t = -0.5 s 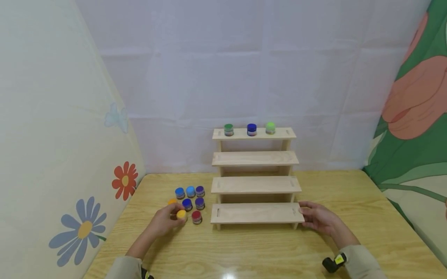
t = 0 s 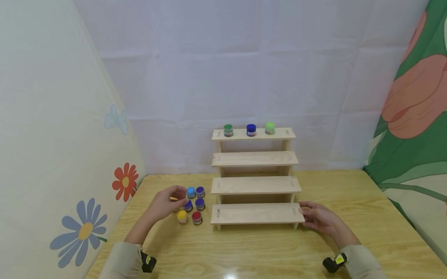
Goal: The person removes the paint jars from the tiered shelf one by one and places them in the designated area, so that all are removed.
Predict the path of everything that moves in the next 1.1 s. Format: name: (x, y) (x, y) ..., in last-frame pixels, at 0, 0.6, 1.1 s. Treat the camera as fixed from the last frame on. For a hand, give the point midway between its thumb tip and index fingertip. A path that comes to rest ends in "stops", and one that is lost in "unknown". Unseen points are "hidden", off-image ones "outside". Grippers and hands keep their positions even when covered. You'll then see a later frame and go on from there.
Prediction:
left hand: (175, 194) (191, 159) (202, 135)

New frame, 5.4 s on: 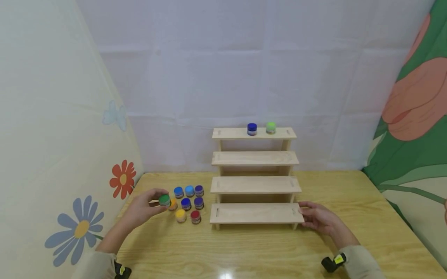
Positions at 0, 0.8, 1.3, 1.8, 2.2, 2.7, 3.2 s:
dark green-lidded paint jar: (165, 201) (164, 213) (164, 216) stops
left hand: (156, 198) (155, 211) (155, 214) (154, 206) (161, 180) (187, 154) (203, 136)

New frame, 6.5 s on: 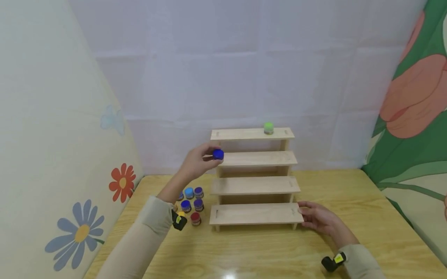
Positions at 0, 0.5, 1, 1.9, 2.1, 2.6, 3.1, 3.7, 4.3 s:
dark blue-lidded paint jar: hidden (203, 178) (191, 200) (189, 226) (190, 230) (190, 234) stops

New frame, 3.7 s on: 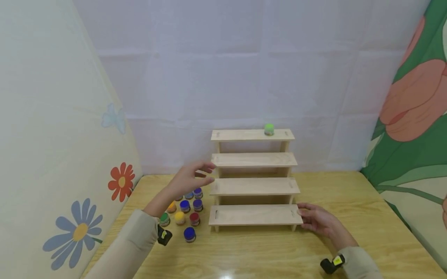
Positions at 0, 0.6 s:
left hand: (201, 172) (219, 149)

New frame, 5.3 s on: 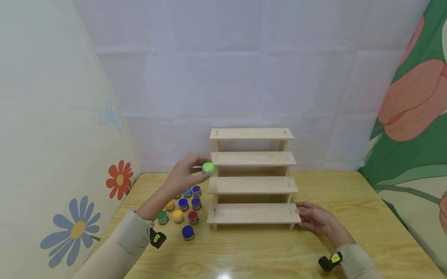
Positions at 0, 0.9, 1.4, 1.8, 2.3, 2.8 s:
lime green-lidded paint jar: hidden (186, 192) (177, 202) (173, 213) (170, 223) (171, 230)

